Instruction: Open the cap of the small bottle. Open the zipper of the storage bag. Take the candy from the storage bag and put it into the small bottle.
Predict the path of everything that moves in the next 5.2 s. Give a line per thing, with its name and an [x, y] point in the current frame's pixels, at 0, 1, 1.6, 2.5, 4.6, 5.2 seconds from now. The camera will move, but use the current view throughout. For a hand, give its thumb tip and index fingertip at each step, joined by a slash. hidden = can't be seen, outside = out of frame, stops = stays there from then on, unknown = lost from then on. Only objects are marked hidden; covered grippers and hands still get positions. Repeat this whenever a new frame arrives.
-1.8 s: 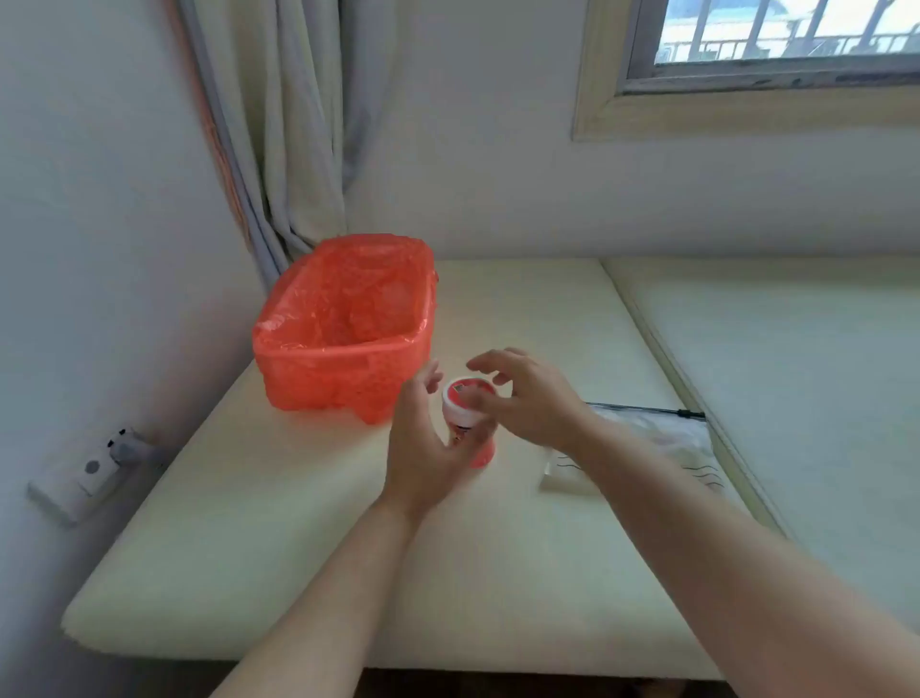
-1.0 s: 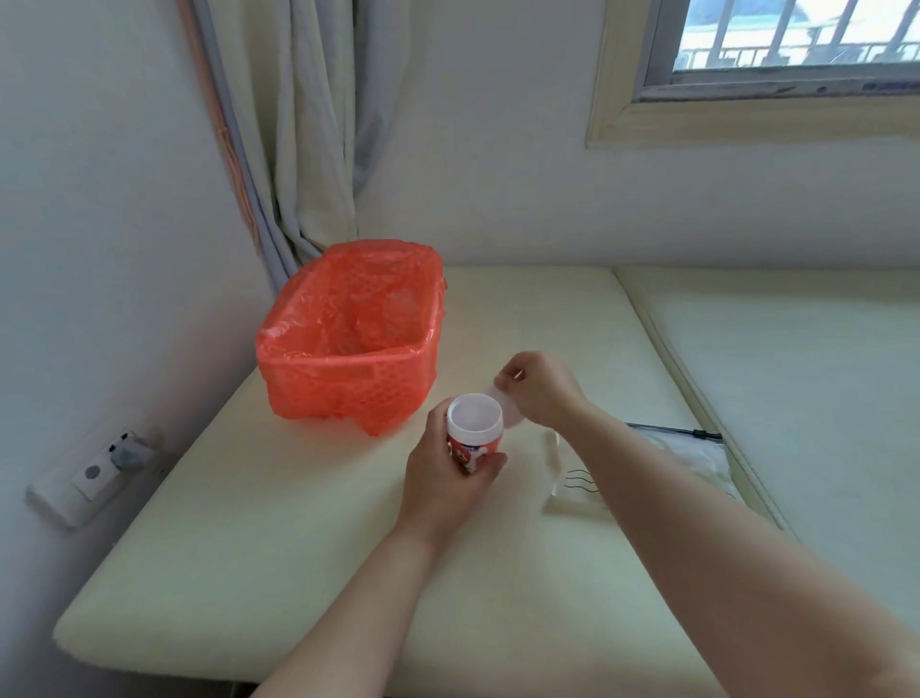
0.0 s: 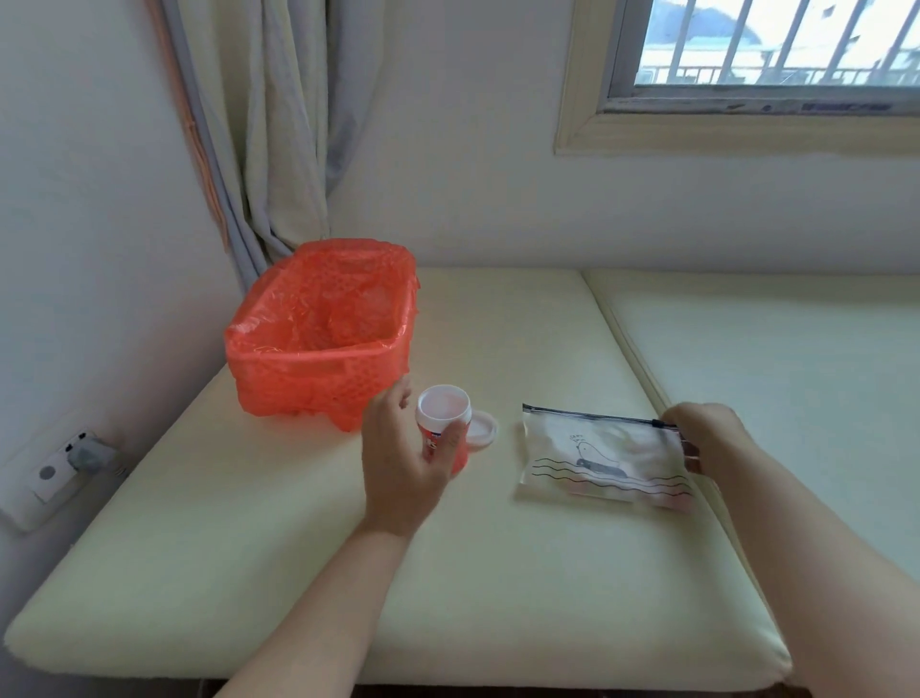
translucent storage bag with black zipper: [604, 456] [613, 472] [610, 414] [358, 426] [319, 453] [325, 442]
left hand: [463, 413]/[412, 381] [578, 402]/[571, 401] [511, 400]/[491, 407] [289, 413]/[321, 390] [283, 446]/[320, 426] [281, 441]/[328, 421]
right hand: [666, 429]/[670, 427] [672, 412]/[682, 414] [703, 360]/[711, 356] [411, 387]/[379, 390] [335, 423]/[327, 428] [321, 379]/[334, 409]

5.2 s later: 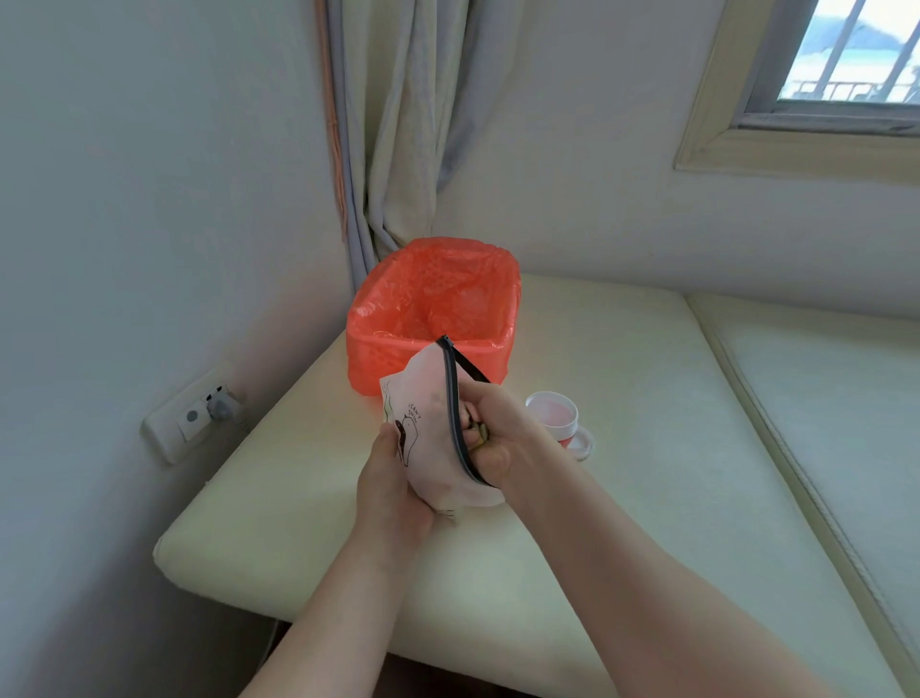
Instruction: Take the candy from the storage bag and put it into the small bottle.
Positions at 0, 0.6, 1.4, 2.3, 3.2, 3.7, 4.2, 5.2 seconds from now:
translucent storage bag with black zipper: [436, 429] [422, 420] [422, 412] [422, 414] [421, 413] [422, 403] [437, 410] [446, 415]
handful of pink and yellow candies: [477, 429] [585, 356] [589, 364] [581, 347] hidden hidden hidden hidden
left hand: [390, 421]/[435, 410] [372, 414]/[400, 398] [373, 413]/[402, 404] [371, 417]/[403, 408] [369, 418]/[403, 405] [367, 397]/[411, 382] [394, 391]/[438, 395] [423, 415]/[455, 418]
right hand: [438, 369]/[455, 399] [591, 304]/[580, 316] [596, 315]/[591, 333] [574, 325]/[564, 324] [578, 331]/[562, 327] [427, 442]/[446, 447] [445, 404]/[425, 410] [440, 425]/[445, 435]

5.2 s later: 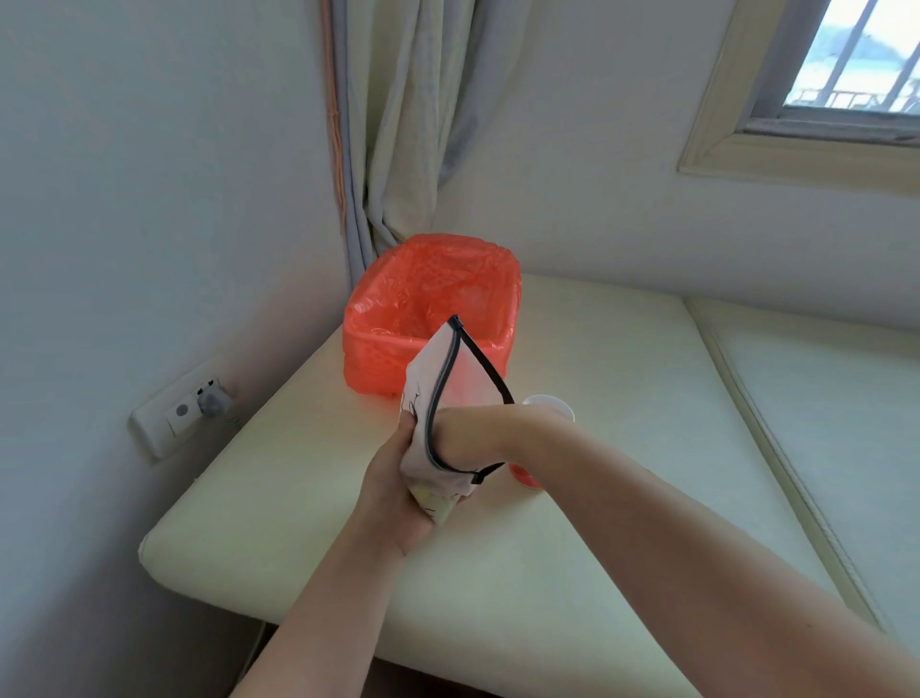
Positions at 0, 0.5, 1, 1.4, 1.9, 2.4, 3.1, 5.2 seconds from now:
translucent storage bag with black zipper: [443, 416] [440, 412] [437, 408] [434, 403] [434, 404] [420, 408] [406, 398] [447, 414]
handful of pink and yellow candies: hidden hidden hidden [478, 379] [480, 378] [576, 357] [572, 360] hidden
right hand: [437, 426]/[443, 437] [427, 432]/[435, 446] [435, 401]/[435, 400] [453, 360]/[465, 365] [452, 345]/[465, 368] [565, 324]/[563, 330] [566, 332]/[563, 334] [471, 474]/[471, 465]

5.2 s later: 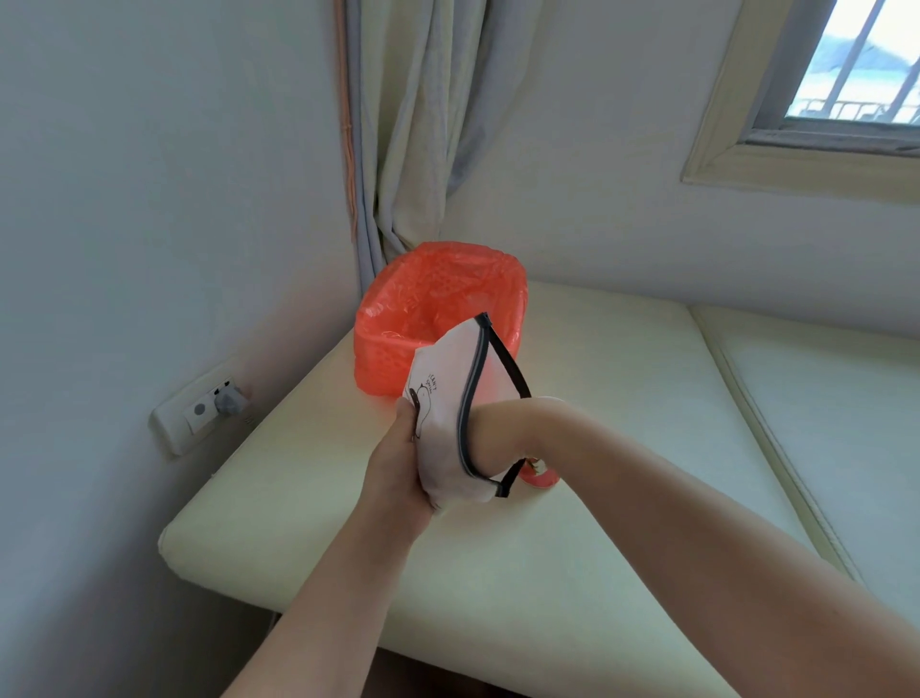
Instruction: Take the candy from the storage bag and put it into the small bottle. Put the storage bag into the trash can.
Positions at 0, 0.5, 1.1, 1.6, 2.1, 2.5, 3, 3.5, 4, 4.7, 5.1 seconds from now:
translucent storage bag with black zipper: [454, 413] [443, 406] [429, 398] [431, 399] [432, 395] [436, 389] [451, 353] [465, 330] [530, 309] [548, 306] [480, 278]
handful of pink and yellow candies: hidden hidden hidden [585, 361] [577, 381] hidden hidden hidden hidden hidden hidden
few pink candies: hidden hidden hidden hidden hidden hidden hidden hidden hidden [561, 392] [594, 374]

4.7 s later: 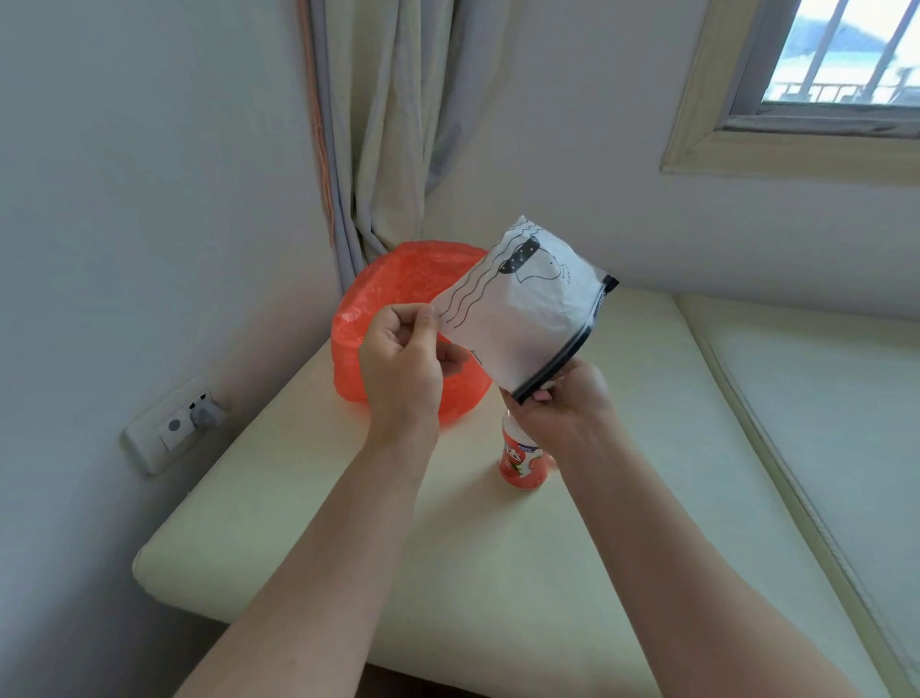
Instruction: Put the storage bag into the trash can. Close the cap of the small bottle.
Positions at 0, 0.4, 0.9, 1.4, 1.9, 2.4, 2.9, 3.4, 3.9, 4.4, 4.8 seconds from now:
white bottle cap with red label: [563, 449] [563, 449] [563, 449] [563, 449] [563, 449] [563, 449] [565, 449] [563, 439] [556, 377] [528, 407] [531, 416]
translucent storage bag with black zipper: [523, 307] [451, 281] [445, 315] [423, 272] [437, 280] [449, 318] stops
few pink candies: [542, 393] [575, 373] hidden hidden hidden hidden hidden hidden hidden hidden hidden
left hand: [427, 306]/[438, 314] [383, 319]/[387, 323] [385, 338]/[389, 339] [372, 301]/[378, 296] [394, 284]/[398, 280] [429, 267]/[444, 262] [548, 465]/[529, 400] [561, 460]/[541, 413] [558, 460]/[539, 414] [550, 462]/[539, 411] [548, 464]/[539, 412]
right hand: [526, 366]/[545, 355] [587, 322]/[564, 326] [571, 321]/[540, 334] [593, 335]/[566, 345] [632, 385]/[611, 388] [592, 402]/[585, 405] [579, 437]/[578, 437] [564, 424]/[581, 434] [571, 369]/[568, 358] [536, 406]/[529, 408] [545, 441]/[536, 436]

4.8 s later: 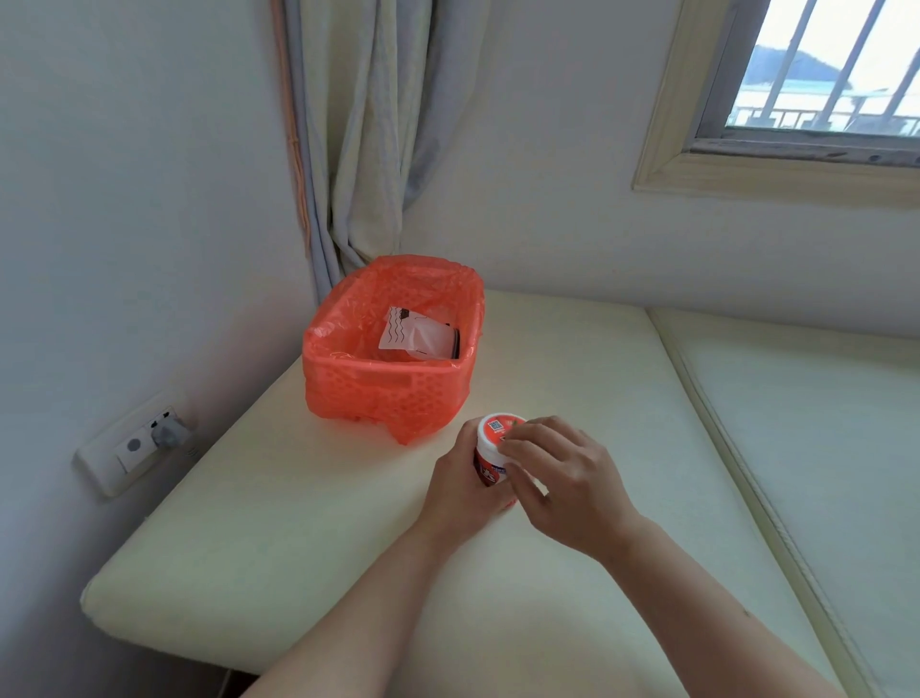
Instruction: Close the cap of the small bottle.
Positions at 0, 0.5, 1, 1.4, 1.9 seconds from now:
right hand: [516, 458]/[508, 453] [497, 443]/[481, 416] [487, 440]/[497, 418] [476, 438]/[512, 429] [479, 443]/[519, 442]

